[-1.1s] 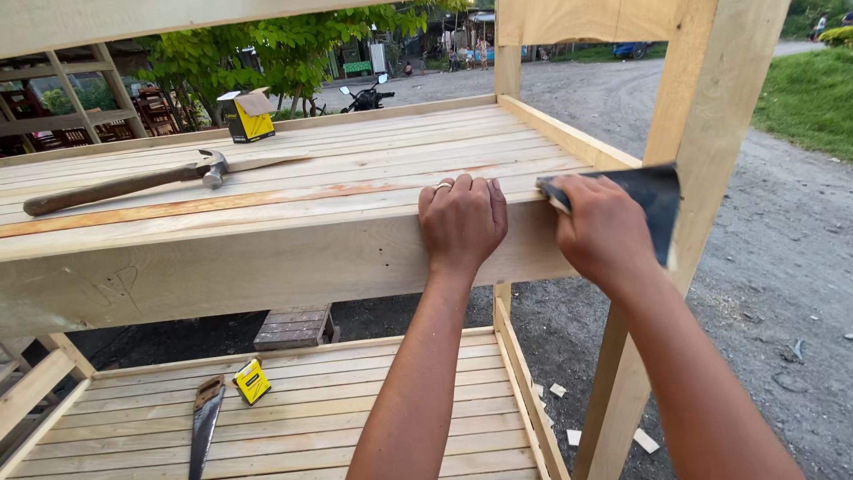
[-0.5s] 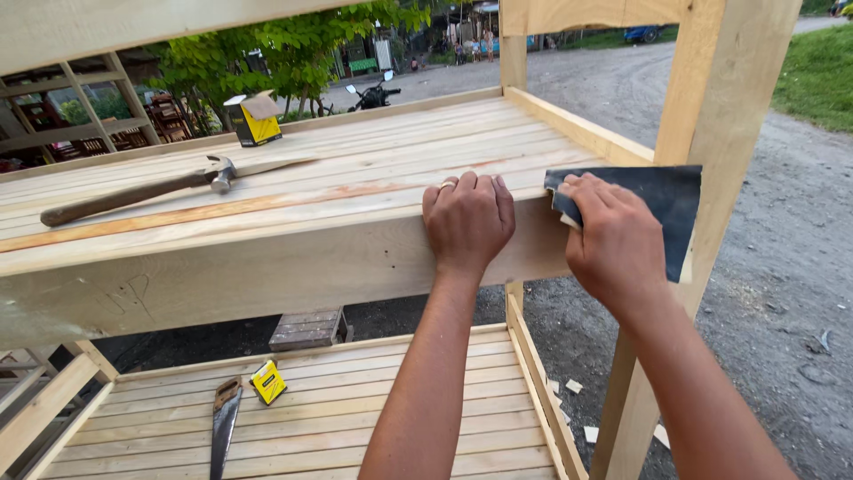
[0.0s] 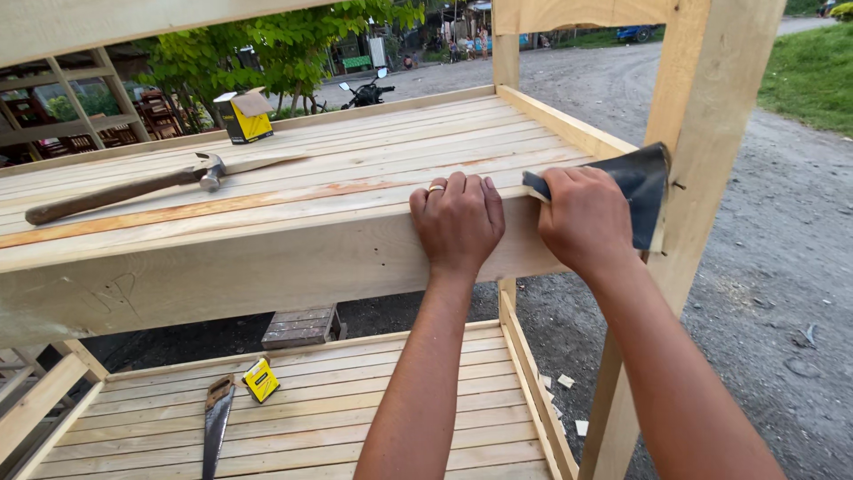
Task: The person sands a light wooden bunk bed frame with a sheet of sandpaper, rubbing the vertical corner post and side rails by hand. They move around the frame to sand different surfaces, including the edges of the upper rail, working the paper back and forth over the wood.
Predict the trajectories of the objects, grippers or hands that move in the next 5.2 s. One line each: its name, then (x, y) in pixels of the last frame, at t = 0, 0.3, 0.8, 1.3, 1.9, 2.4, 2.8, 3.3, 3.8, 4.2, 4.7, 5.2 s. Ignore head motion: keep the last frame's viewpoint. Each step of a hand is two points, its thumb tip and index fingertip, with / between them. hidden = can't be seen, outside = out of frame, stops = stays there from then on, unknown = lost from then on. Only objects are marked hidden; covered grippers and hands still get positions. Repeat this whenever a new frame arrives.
dark sandpaper sheet: (626, 189) (633, 193) (619, 191) (633, 202) (619, 194) (617, 199) (606, 195) (602, 196) (510, 201) (622, 202) (634, 197) (549, 195)
left hand: (486, 181)/(478, 197) (486, 179)/(478, 196) (488, 179)/(480, 196) (489, 179)/(482, 196) (489, 179)/(481, 195) (484, 183)/(477, 200) (484, 184)/(475, 201) (480, 182)/(471, 200) (330, 205)/(330, 213) (327, 211)/(329, 219) (330, 213)/(332, 219) (336, 209)/(339, 215)
right hand: (555, 208)/(545, 187) (557, 205)/(547, 183) (552, 205)/(542, 183) (545, 202)/(536, 180) (543, 204)/(531, 178) (542, 205)/(532, 184) (532, 201)/(529, 190) (532, 204)/(523, 185) (452, 219)/(447, 198) (530, 201)/(525, 181) (542, 205)/(532, 181) (494, 214)/(478, 190)

